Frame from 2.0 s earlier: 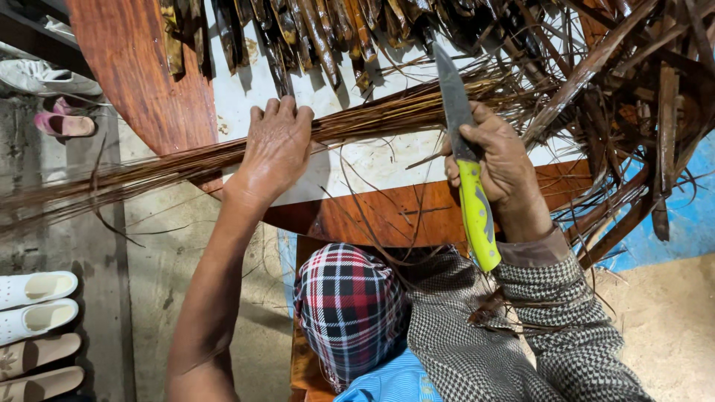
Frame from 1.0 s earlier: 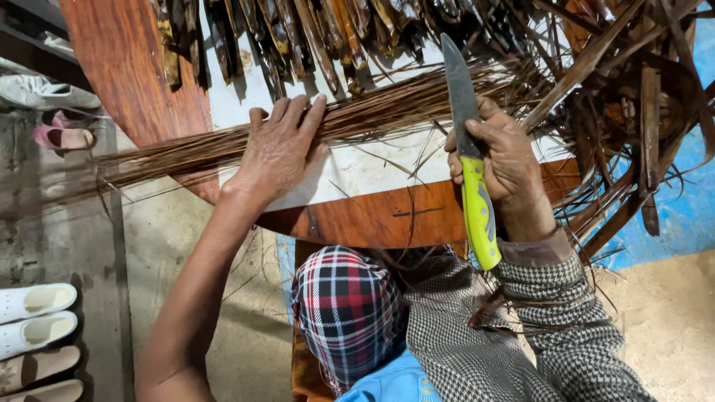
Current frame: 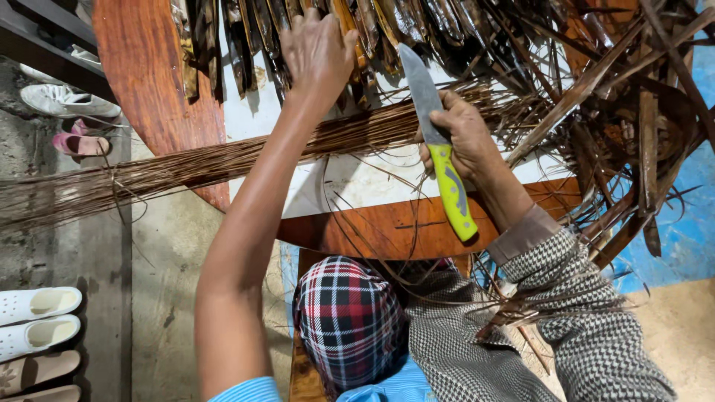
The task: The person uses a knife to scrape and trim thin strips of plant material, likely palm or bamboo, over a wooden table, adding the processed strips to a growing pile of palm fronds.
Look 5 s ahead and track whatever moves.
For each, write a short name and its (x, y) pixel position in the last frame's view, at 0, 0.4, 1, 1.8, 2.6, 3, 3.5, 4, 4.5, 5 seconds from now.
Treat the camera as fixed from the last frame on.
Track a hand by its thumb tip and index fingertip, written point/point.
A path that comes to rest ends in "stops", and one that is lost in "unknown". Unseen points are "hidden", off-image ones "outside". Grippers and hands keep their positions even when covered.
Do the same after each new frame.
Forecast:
knife with lime-green handle: (438, 144) (438, 146) (437, 146) (447, 166) (447, 206) (446, 208) (446, 209) (439, 182) (438, 180) (446, 179)
long brown palm leaflet: hidden (308, 2) (334, 11) (460, 23) (512, 52) (511, 52) (504, 45) (493, 66) (484, 80) (450, 102)
left hand: (349, 35)/(336, 45) (331, 37)/(332, 29) (335, 14)/(334, 4) (384, 78)/(374, 68) (384, 97)/(378, 106) (379, 98)/(374, 110) (368, 112)/(369, 112) (380, 139)/(380, 136) (394, 121)/(393, 125) (395, 129)/(401, 127)
right hand: (435, 111)/(429, 104) (431, 114)/(426, 104) (431, 114)/(426, 104) (444, 134)/(434, 115) (437, 174)/(429, 122) (435, 176)/(425, 122) (427, 172)/(421, 119) (426, 150)/(429, 113) (436, 144)/(442, 106) (446, 142)/(458, 102)

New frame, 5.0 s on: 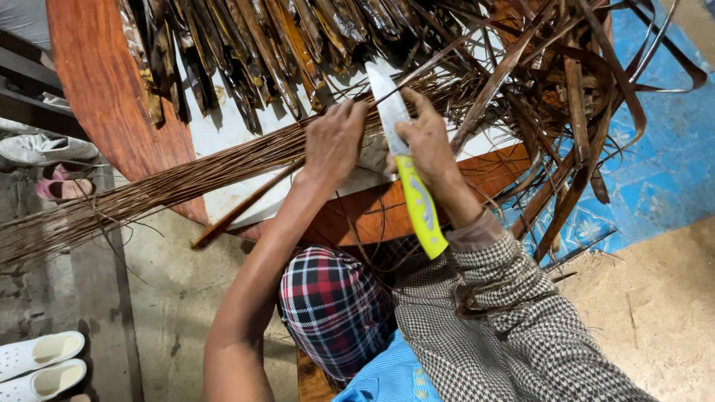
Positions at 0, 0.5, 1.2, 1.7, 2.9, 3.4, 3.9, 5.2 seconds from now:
knife with lime-green handle: (404, 160) (419, 149) (401, 154) (461, 120) (450, 113) (472, 86) (439, 139) (450, 130)
long brown palm leaflet: (397, 89) (396, 89) (354, 120) (340, 152) (389, 89) (411, 81) outside (292, 45)
left hand: (353, 122)/(359, 120) (341, 131)/(349, 127) (344, 124)/(362, 112) (318, 156)/(320, 162) (340, 128)/(330, 133) (346, 166)/(330, 164) outside (197, 6)/(200, 18)
right hand: (398, 126)/(403, 88) (412, 114)/(416, 77) (399, 116)/(399, 92) (457, 87)/(454, 66) (438, 78)/(435, 56) (476, 49)/(476, 31) (426, 100)/(416, 73) (440, 100)/(445, 77)

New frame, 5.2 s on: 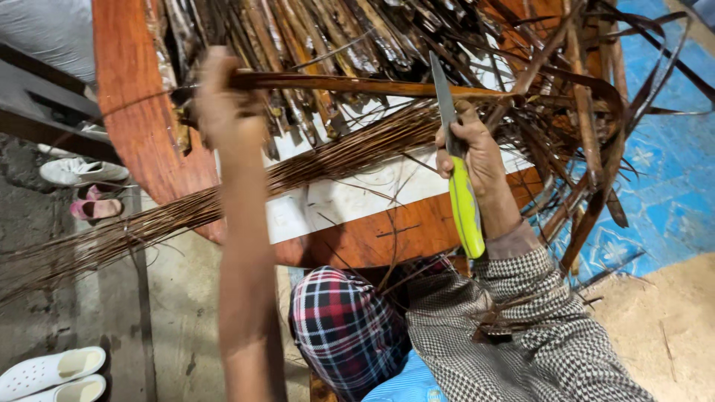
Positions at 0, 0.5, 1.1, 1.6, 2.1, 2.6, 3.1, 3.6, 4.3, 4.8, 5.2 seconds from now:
knife with lime-green handle: (458, 155) (430, 164) (425, 169) (413, 196) (432, 180) (452, 156) (443, 164) (443, 171) (461, 162) (461, 138) (476, 134)
long brown palm leaflet: (307, 82) (297, 130) (283, 156) (271, 162) (269, 168) (253, 180) (252, 180) (248, 183) (238, 180) (249, 157) (257, 153)
left hand: (224, 52)/(226, 62) (140, 169)/(155, 194) (365, 118)/(362, 121) (353, 118)/(350, 115) (352, 131)/(348, 133) (330, 143)/(327, 151) (330, 139)/(331, 148) (316, 144)/(319, 148) (302, 137)/(306, 144) (317, 133)/(313, 138) (316, 114)/(317, 121)
right hand: (447, 127)/(452, 106) (420, 134)/(423, 111) (413, 144)/(415, 114) (402, 168)/(392, 142) (418, 150)/(410, 127) (433, 135)/(435, 117) (430, 138)/(433, 113) (434, 133)/(439, 117) (450, 138)/(460, 127) (430, 132)/(438, 112) (455, 121)/(457, 105)

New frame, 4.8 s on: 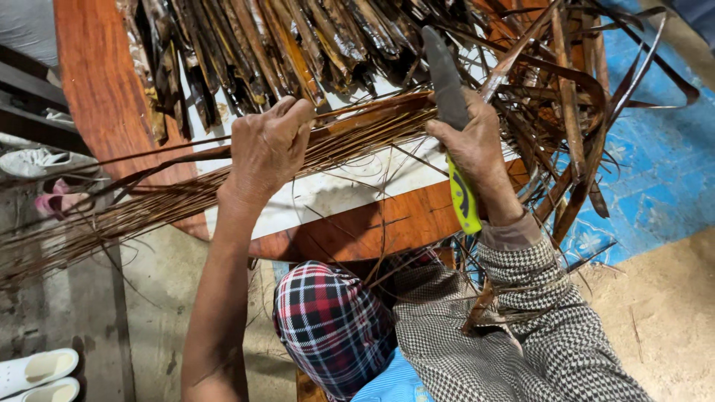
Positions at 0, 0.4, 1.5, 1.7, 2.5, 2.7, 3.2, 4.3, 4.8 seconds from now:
knife with lime-green handle: (455, 132) (469, 128) (440, 151) (439, 156) (442, 146) (447, 147) (413, 150) (414, 137) (416, 128)
long brown palm leaflet: (235, 148) (242, 145) (228, 173) (231, 176) (225, 166) (227, 158) (237, 140) (230, 150) (235, 165)
left hand: (307, 124)/(303, 129) (306, 104)/(307, 111) (305, 147)/(309, 154) (304, 146)/(304, 157) (286, 126)/(284, 130) (295, 123)/(293, 122) (351, 103)/(353, 101) (371, 95)/(374, 101) (389, 86)/(383, 95)
right hand: (423, 125)/(431, 104) (449, 113)/(451, 98) (422, 125)/(428, 123) (430, 117)/(441, 92) (430, 107)/(420, 93) (437, 101)/(423, 99) (405, 119)/(406, 83) (396, 109)/(393, 64) (399, 99)/(399, 75)

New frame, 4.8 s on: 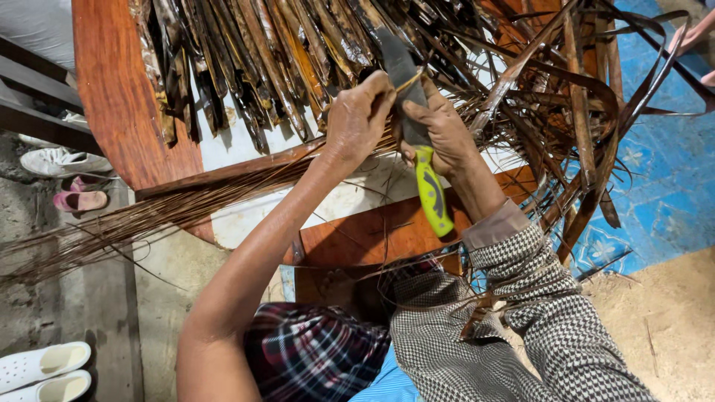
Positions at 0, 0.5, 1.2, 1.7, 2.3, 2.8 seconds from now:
knife with lime-green handle: (419, 134) (473, 108) (497, 91) (480, 113) (419, 154) (414, 138)
long brown palm leaflet: (240, 169) (282, 155) (346, 84) (304, 68) stops
single thin palm rib: hidden hidden (249, 199) (262, 202) (271, 206) (270, 202)
left hand: (391, 92)/(386, 101) (377, 100)/(382, 107) (348, 140)/(353, 145) (340, 129)/(349, 134) (345, 131)/(346, 125) (349, 120)/(349, 117)
right hand: (402, 105)/(402, 81) (465, 73)/(472, 53) (498, 50)/(491, 47) (477, 73)/(468, 62) (395, 121)/(389, 96) (396, 110)/(385, 93)

